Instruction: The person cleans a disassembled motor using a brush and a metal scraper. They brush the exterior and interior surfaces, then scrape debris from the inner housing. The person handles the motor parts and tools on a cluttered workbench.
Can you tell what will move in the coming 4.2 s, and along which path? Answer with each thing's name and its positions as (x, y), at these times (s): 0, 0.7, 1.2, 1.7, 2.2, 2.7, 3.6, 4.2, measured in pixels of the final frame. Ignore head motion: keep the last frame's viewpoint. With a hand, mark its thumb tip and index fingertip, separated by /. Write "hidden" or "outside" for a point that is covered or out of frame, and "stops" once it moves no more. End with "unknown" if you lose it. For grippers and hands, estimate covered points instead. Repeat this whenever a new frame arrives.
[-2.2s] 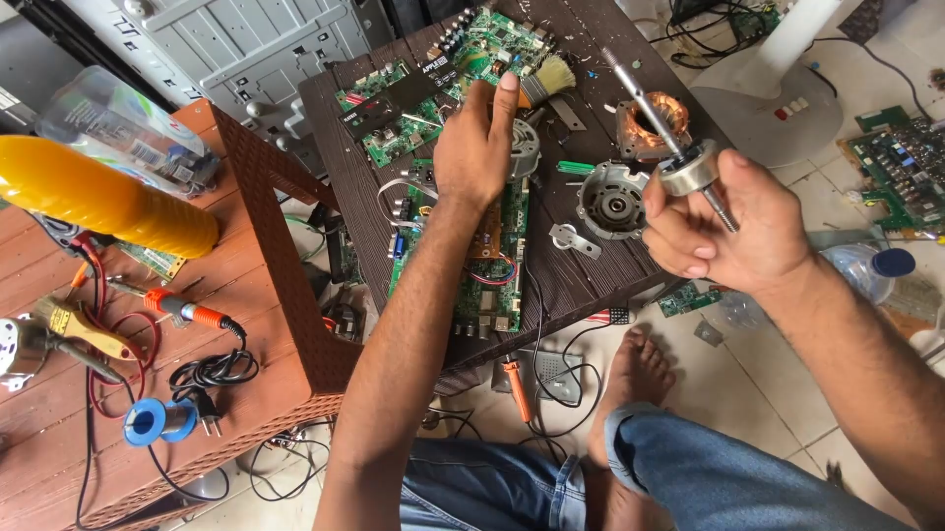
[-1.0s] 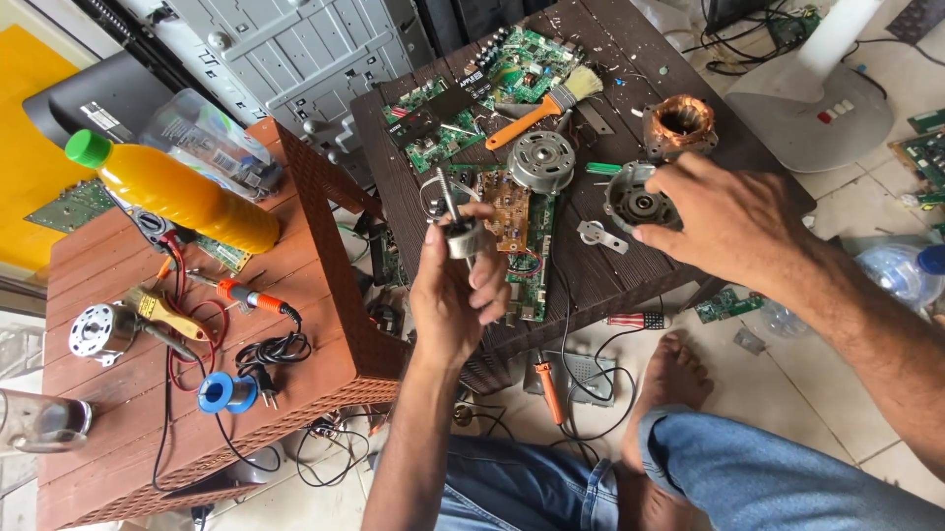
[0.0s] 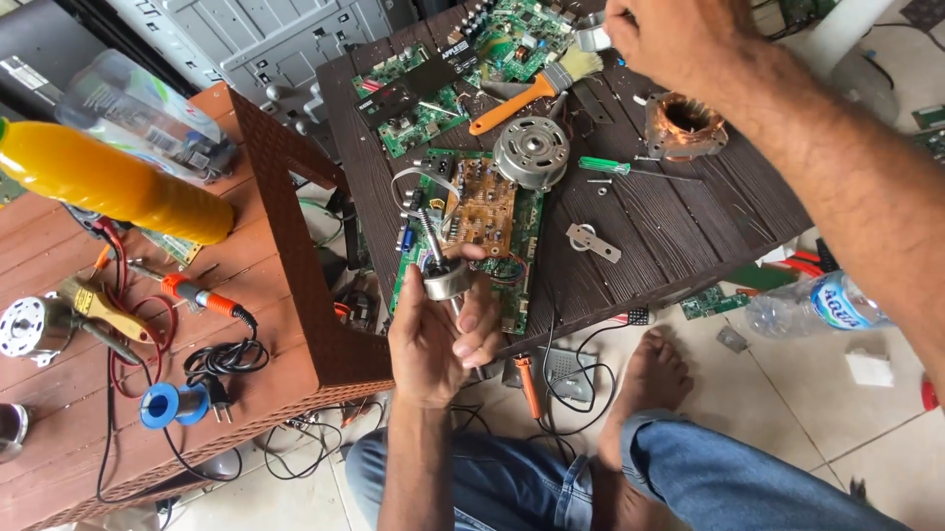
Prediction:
motor rotor with steel shaft: (446, 279) (436, 276) (435, 278) (471, 282) (548, 159) (533, 124) (529, 145) (538, 152)
orange-handled paintbrush: (537, 89) (537, 89) (531, 91) hidden (743, 238) (723, 166) (719, 119) (745, 129)
left hand: (413, 264)/(473, 246) (404, 268)/(458, 247) (403, 269)/(456, 246) (464, 295)/(483, 237) (580, 205)/(550, 131) (562, 164)/(526, 74) (544, 177)/(533, 84) (534, 191)/(525, 73)

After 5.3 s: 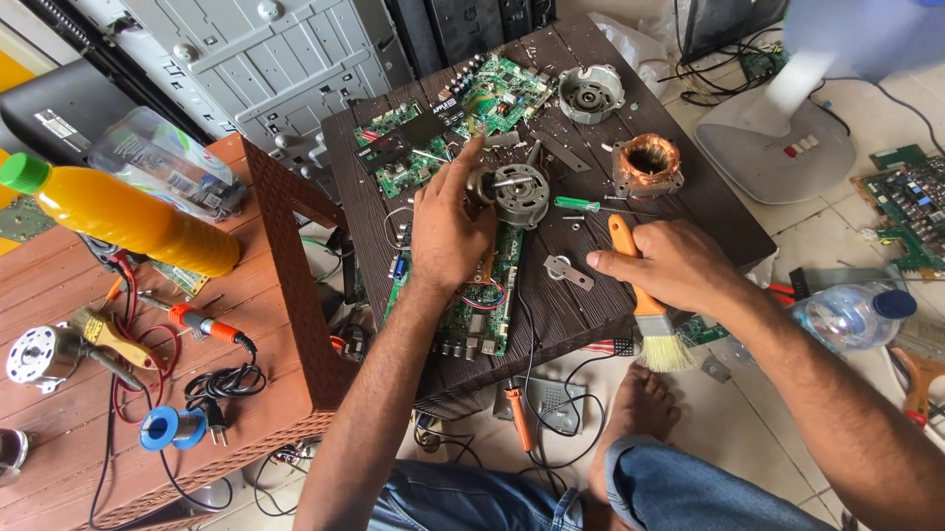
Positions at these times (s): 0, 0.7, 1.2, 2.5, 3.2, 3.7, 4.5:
motor rotor with steel shaft: (484, 184) (474, 166) (474, 158) hidden hidden hidden hidden
silver motor housing with gray rod: (518, 195) (518, 195) (536, 196) (507, 132) (500, 144) (497, 147) (489, 147)
orange-handled paintbrush: (644, 295) (650, 295) (651, 303) (643, 238) (627, 243) stops
left hand: (487, 208)/(477, 137) (482, 194)/(473, 155) (555, 226)/(538, 166) (469, 124)/(506, 96) (491, 156)/(496, 89) (495, 176)/(497, 84) (489, 137)/(485, 87)
right hand: (602, 253)/(638, 279) (604, 248)/(648, 274) (602, 252)/(644, 275) (699, 198)/(677, 189) (677, 224)/(683, 166) (671, 230)/(671, 181) (670, 234)/(664, 191)

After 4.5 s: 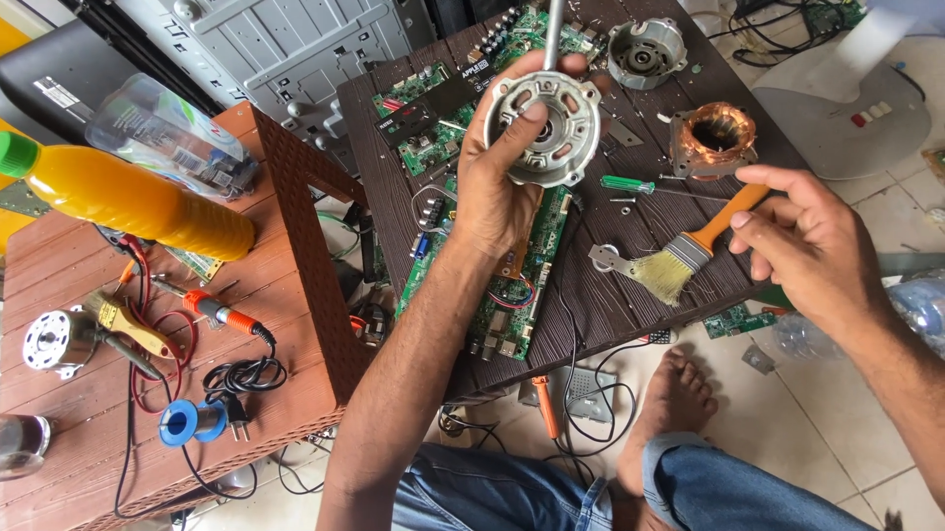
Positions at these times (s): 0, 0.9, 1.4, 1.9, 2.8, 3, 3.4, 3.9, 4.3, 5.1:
silver motor housing with gray rod: (542, 128) (553, 144) (542, 143) (528, 139) (538, 139) (541, 140) (554, 149) (549, 158) stops
flat metal scraper blade: (622, 133) (622, 133) (622, 133) (622, 133) (619, 131) (619, 132) (624, 106) (658, 177) (618, 185) (602, 193)
left hand: (546, 117)/(544, 54) (527, 124)/(562, 75) (468, 99)/(548, 75) (440, 97)/(530, 72) (452, 95)/(539, 70) (458, 96)/(543, 69) (506, 134)/(556, 65) (516, 109)/(592, 107) (516, 116)/(575, 107) (515, 118)/(583, 118)
right hand: (745, 231)/(740, 179) (620, 269)/(629, 253) (631, 245)/(625, 216) (616, 101)/(632, 100) (598, 117)/(620, 111) (603, 120)/(617, 109) (611, 102)/(621, 70) (684, 182)/(666, 125) (665, 187)/(651, 167) (659, 189)/(643, 171)

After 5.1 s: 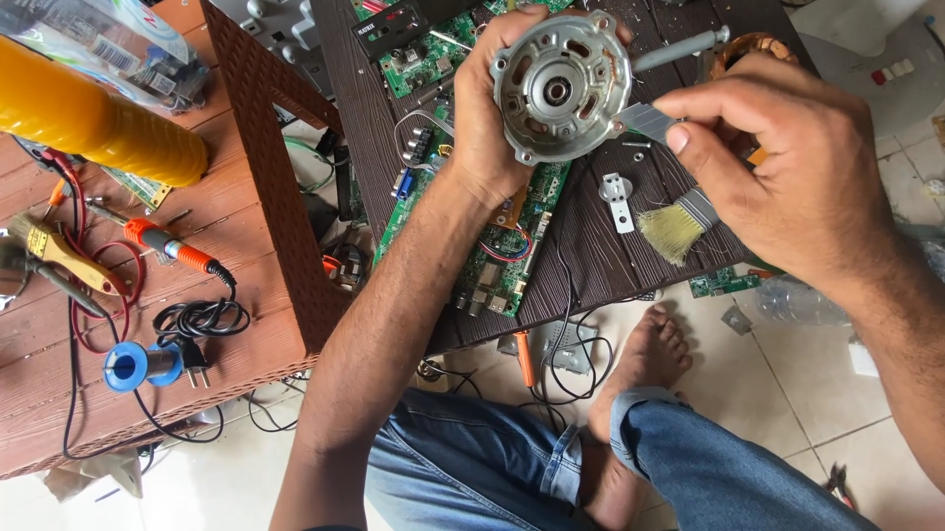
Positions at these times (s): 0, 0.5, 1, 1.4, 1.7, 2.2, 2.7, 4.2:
flat metal scraper blade: (653, 125) (643, 126) (660, 112) (666, 111) (656, 118) (661, 115) (654, 112) (675, 102)
left hand: (525, 26)/(611, 33) (519, 25)/(607, 32) (512, 23)/(596, 19) (513, 20)/(604, 22) (513, 20)/(601, 20) (512, 21)/(598, 20) (531, 39)/(572, 26) (514, 23)/(579, 17)
right hand: (688, 135)/(673, 110) (683, 132)/(670, 108) (689, 129)/(677, 102) (685, 131)/(670, 106) (686, 125)/(675, 100) (685, 127)/(673, 104) (692, 119)/(672, 92) (690, 119)/(672, 91)

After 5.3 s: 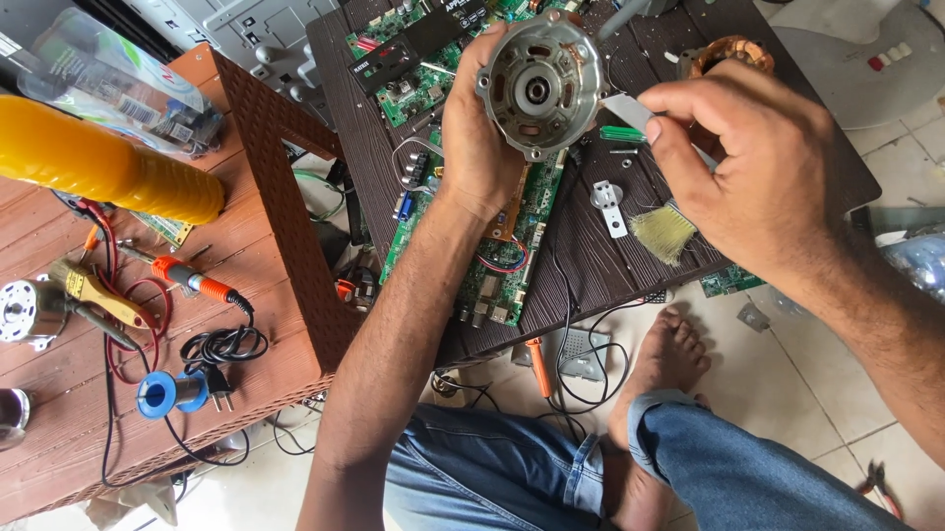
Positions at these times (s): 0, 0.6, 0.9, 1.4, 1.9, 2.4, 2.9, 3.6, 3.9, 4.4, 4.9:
silver motor housing with gray rod: (540, 86) (546, 87) (554, 85) (560, 86) (558, 91) (571, 127) (570, 139) (575, 122) (579, 122) (531, 94) (533, 113)
flat metal scraper blade: (633, 115) (624, 126) (654, 140) (663, 132) (639, 148) (648, 96) (646, 96) (643, 114) (623, 106) (739, 208) (685, 123)
left hand: (485, 53)/(517, 21) (496, 50)/(543, 26) (510, 65)/(544, 20) (520, 63)/(549, 48) (529, 64)/(560, 54) (515, 42)/(599, 57) (492, 32)/(603, 78) (524, 42)/(597, 60) (536, 47)/(598, 63) (455, 35)/(533, 45) (538, 87)/(556, 90)
right hand: (662, 123)/(652, 103) (654, 135)/(643, 118) (663, 141)/(656, 116) (666, 132)/(661, 112) (645, 140)/(643, 118) (676, 105)/(672, 88) (682, 95)/(675, 83) (665, 111)/(666, 97) (636, 108)/(636, 96) (748, 201)/(731, 172) (716, 157)/(715, 128)

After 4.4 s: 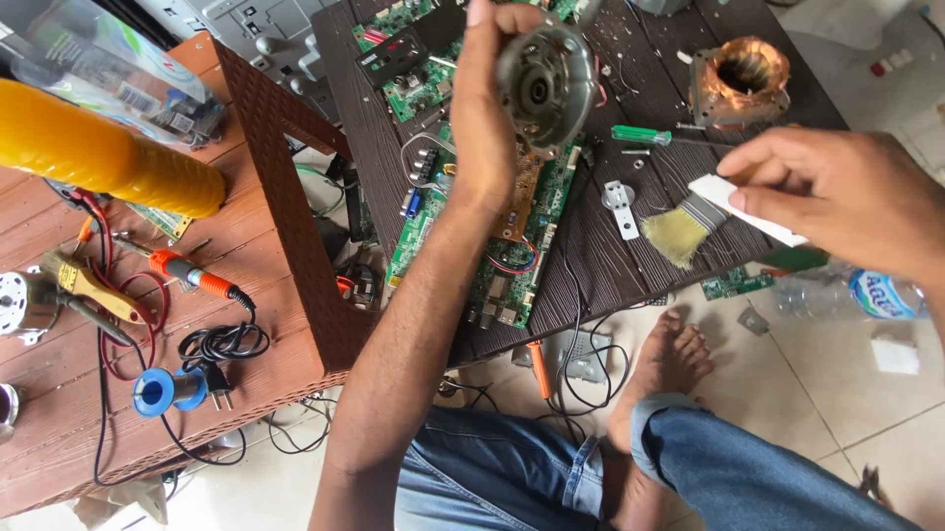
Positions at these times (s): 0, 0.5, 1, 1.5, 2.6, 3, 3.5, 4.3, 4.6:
silver motor housing with gray rod: (546, 89) (548, 108) (506, 88) (500, 71) (496, 73) (496, 69) (550, 95) (600, 108) (613, 116)
flat metal scraper blade: (746, 209) (694, 123) (636, 159) (636, 159) (636, 159) (636, 159) hidden hidden hidden
copper-wound motor stator: (740, 83) (740, 83) (740, 83) (727, 90) (676, 48) stops
narrow gray metal blade: hidden (480, 60) hidden hidden hidden outside (598, 96) (639, 127) (650, 134)
left hand: (472, 26)/(550, 38) (557, 82)/(571, 85) (438, 48)/(512, 25) (401, 46)/(483, 19) (415, 27)/outside (427, 26)/outside (506, 33)/(552, 8) (562, 54)/(597, 40) (576, 57)/(611, 48)
right hand: (754, 203)/(738, 173) (725, 158)/(725, 128) (719, 182)/(721, 158) (710, 142)/(722, 39) (558, 33)/(565, 45) (630, 19)/(654, 17) (600, 153)/(617, 127) (611, 139)/(610, 154) (628, 147)/(615, 170)

